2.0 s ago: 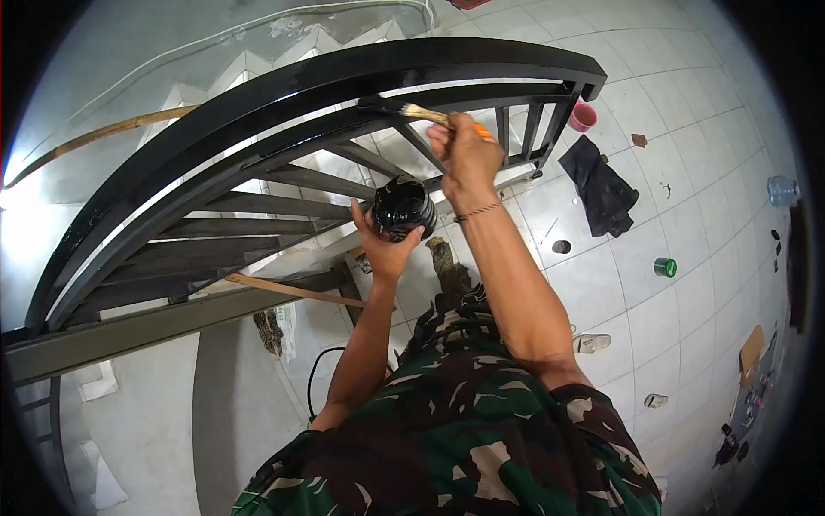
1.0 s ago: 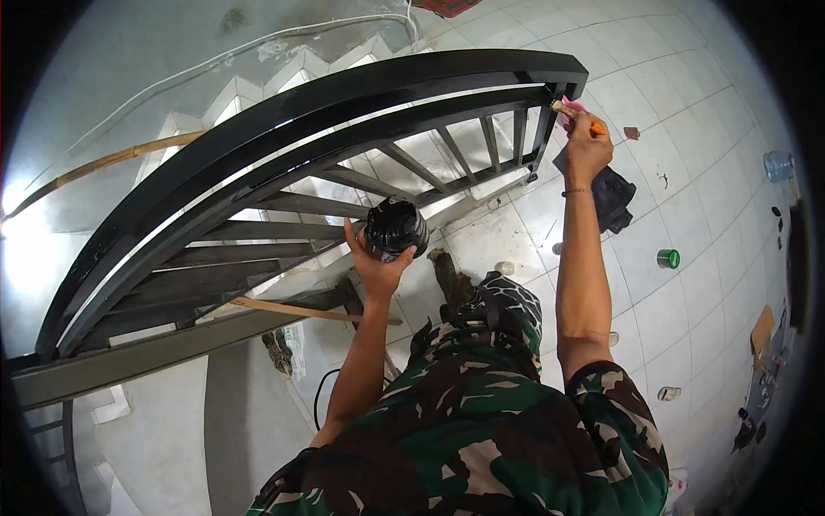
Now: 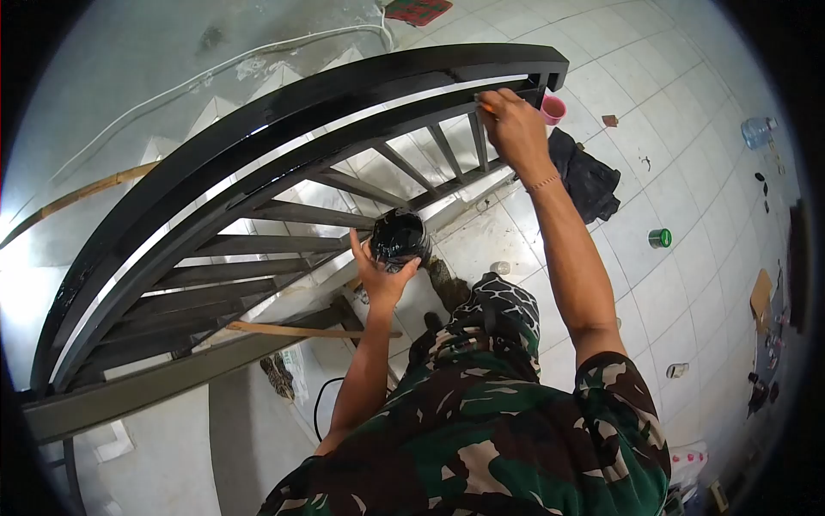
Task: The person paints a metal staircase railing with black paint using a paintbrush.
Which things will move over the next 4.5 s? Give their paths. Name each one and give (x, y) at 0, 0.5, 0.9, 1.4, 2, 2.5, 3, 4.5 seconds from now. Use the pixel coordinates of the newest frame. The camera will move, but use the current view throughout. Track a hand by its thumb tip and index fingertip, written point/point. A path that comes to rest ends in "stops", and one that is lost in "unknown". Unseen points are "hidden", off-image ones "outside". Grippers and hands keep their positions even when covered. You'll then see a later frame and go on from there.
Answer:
paintbrush with orange-tipped wooden handle: (485, 103) (431, 124) (287, 169) (295, 168) (479, 211) (480, 190) (512, 118) (510, 96)
can of black paint: (398, 241) (365, 270) (344, 271) (343, 275) (346, 284) (342, 290) (357, 300) (362, 307)
left hand: (415, 261)/(352, 229) (374, 286)/(331, 246) (349, 289)/(315, 243) (349, 295)/(319, 245) (353, 302)/(324, 254) (351, 309)/(318, 267) (361, 319)/(331, 276) (368, 324)/(340, 288)
right hand: (482, 109)/(484, 97) (440, 123)/(443, 109) (292, 171)/(291, 155) (292, 166)/(298, 152) (491, 250)/(493, 244) (477, 214)/(478, 205) (511, 123)/(506, 121) (516, 111)/(511, 115)

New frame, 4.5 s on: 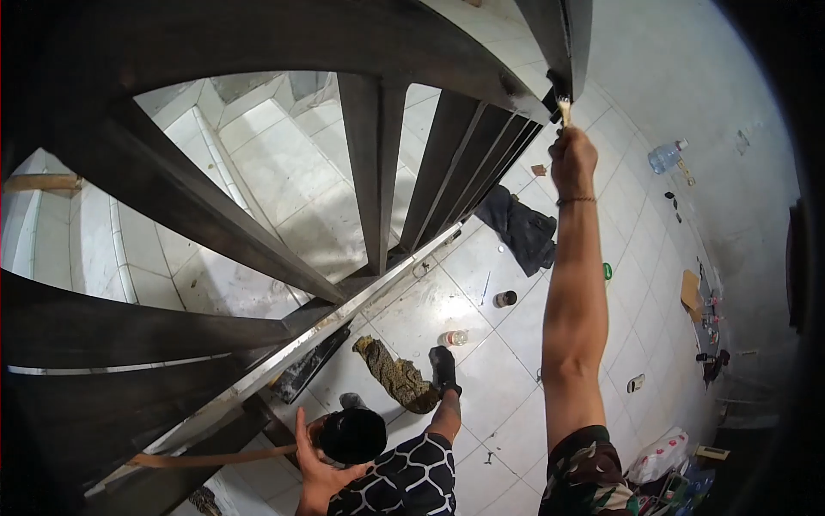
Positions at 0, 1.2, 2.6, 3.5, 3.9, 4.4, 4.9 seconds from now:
paintbrush with orange-tipped wooden handle: (565, 110) (569, 121) (572, 133) (573, 116) (568, 129) (557, 96) (558, 106)
can of black paint: (349, 437) (348, 430) (348, 424) (357, 423) (353, 418) (384, 378) (413, 358)
left hand: (371, 464)/(297, 409) (363, 452)/(297, 401) (362, 448)/(306, 399) (371, 445)/(309, 396) (368, 442)/(307, 393) (402, 405)/(342, 343) (420, 379)/(370, 324)
right hand: (568, 129)/(563, 132) (572, 135)/(564, 137) (569, 152)/(564, 150) (577, 152)/(577, 135) (574, 149)/(571, 144) (564, 114)/(553, 116) (560, 127)/(553, 121)

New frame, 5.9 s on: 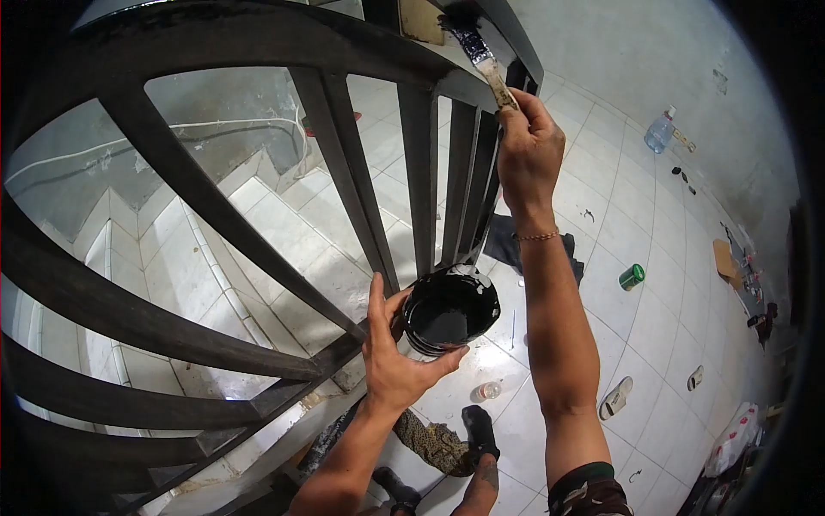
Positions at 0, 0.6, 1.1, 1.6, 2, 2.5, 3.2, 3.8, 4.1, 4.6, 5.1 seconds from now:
paintbrush with orange-tipped wooden handle: (491, 74) (529, 102) (517, 94) (525, 95) (541, 112) (540, 123) (580, 251) (610, 213) (628, 175) (646, 146) (635, 160)
can of black paint: (449, 311) (453, 311) (458, 310) (457, 310) (464, 309) (473, 304) (507, 273) (559, 236) (556, 208) (561, 198) (569, 196)
left hand: (461, 347)/(376, 273) (463, 346)/(386, 274) (467, 345)/(395, 273) (464, 345)/(392, 271) (471, 346)/(400, 271) (478, 341)/(409, 265) (507, 308)/(448, 226) (564, 278)/(505, 183) (563, 245)/(496, 160) (566, 234)/(499, 150) (582, 239)/(508, 148)
right hand: (513, 106)/(503, 98) (537, 111)/(534, 119) (526, 106)/(521, 115) (540, 109)/(532, 107) (557, 134)/(548, 129) (555, 142)/(545, 138) (636, 269)/(616, 247) (628, 212)/(624, 203) (652, 179)/(648, 163) (672, 149)/(668, 136) (662, 179)/(664, 165)

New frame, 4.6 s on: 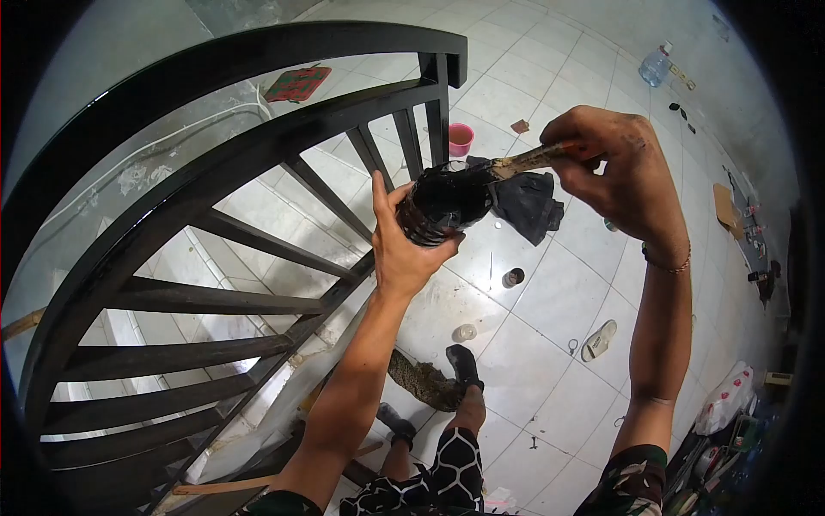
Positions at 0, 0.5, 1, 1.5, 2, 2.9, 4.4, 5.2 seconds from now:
paintbrush with orange-tipped wooden handle: (518, 163) (494, 185) (481, 150) (441, 85) (445, 75) (437, 83) (427, 80) (437, 79)
can of black paint: (445, 204) (451, 204) (411, 189) (408, 221) (403, 239) (395, 248) (390, 258) (385, 271)
left hand: (456, 235)/(374, 172) (467, 243)/(383, 167) (433, 216)/(355, 178) (428, 246)/(355, 207) (419, 263)/(351, 225) (415, 274)/(342, 235) (411, 283)/(340, 244) (403, 294)/(337, 258)
right hand: (562, 159)/(555, 146) (541, 198)/(533, 189) (525, 162)/(517, 159) (471, 105)/(471, 108) (473, 93)/(470, 97) (460, 97)/(456, 101) (460, 105)/(454, 108) (462, 107)/(455, 107)

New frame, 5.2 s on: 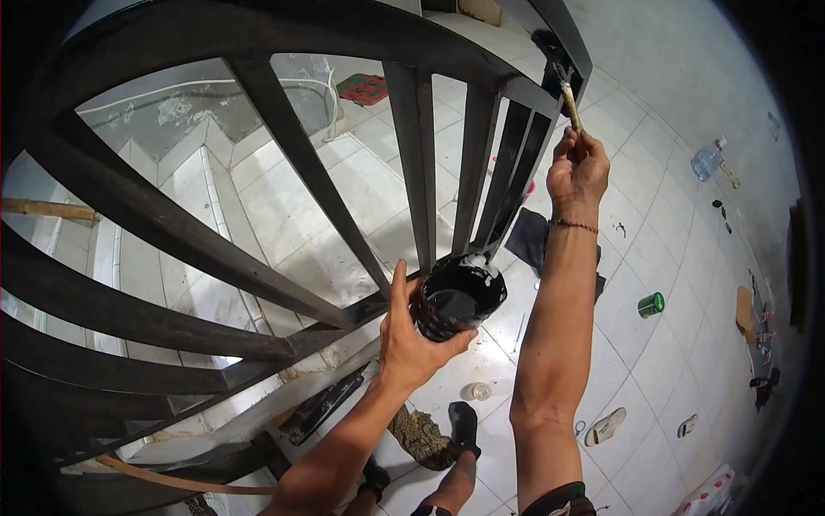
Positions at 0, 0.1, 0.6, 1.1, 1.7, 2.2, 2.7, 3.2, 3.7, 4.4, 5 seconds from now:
paintbrush with orange-tipped wooden handle: (567, 94) (573, 112) (584, 105) (573, 102) (551, 69) (573, 107) (565, 111) (572, 97) (577, 100) (591, 98) (539, 74)
can of black paint: (458, 297) (456, 300) (451, 308) (445, 313) (424, 319) (428, 318) (421, 321) (415, 315) (421, 313) (455, 382) (474, 384)
left hand: (470, 333)/(399, 261) (464, 336)/(398, 266) (462, 343)/(400, 271) (455, 350)/(390, 272) (430, 354)/(373, 283) (434, 353)/(376, 279) (428, 356)/(368, 282) (422, 349)/(362, 276) (428, 348)/(368, 275) (457, 418)/(411, 335) (475, 421)/(427, 338)
right hand: (585, 133)/(577, 130) (585, 146)/(577, 142) (599, 142)/(593, 140) (580, 144)/(581, 145) (571, 118)/(578, 116) (580, 135)/(583, 136) (582, 146)/(583, 143) (587, 125)/(586, 126) (600, 124)/(601, 121) (613, 107)/(619, 109) (551, 71)/(554, 75)

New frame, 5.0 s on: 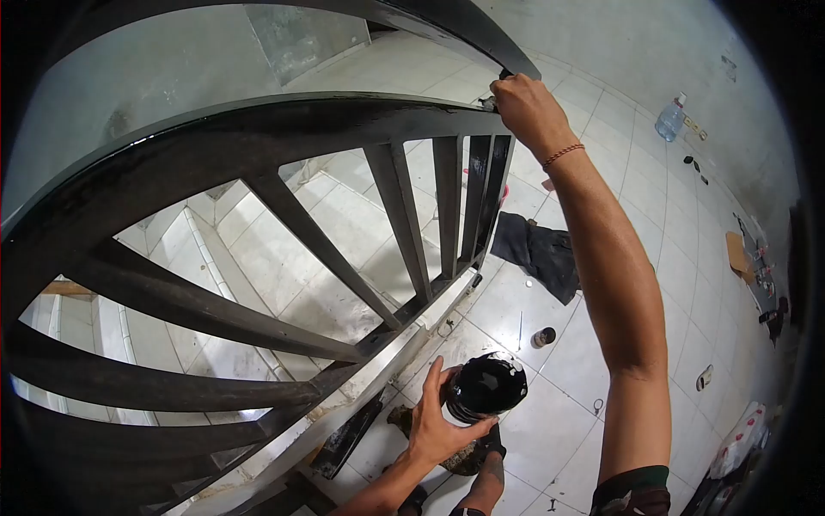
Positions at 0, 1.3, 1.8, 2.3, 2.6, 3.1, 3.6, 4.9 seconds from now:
paintbrush with orange-tipped wooden handle: (492, 101) (532, 125) (532, 127) (523, 129) (471, 108) (487, 111) (355, 110) (493, 112)
can of black paint: (485, 388) (452, 412) (435, 419) (425, 435) (413, 438) (407, 441) (395, 448) (377, 460)
left hand: (492, 419)/(436, 358) (461, 439)/(408, 382) (444, 448)/(390, 392) (440, 465)/(380, 407) (426, 469)/(364, 411) (419, 470)/(362, 414) (407, 476)/(350, 422) (391, 484)/(333, 441)
right hand: (504, 96)/(506, 98) (542, 151)/(544, 151) (538, 150)/(543, 152) (536, 160)/(536, 162) (496, 155)/(500, 154) (504, 171)/(513, 166) (395, 196)/(422, 168) (510, 175)/(524, 165)

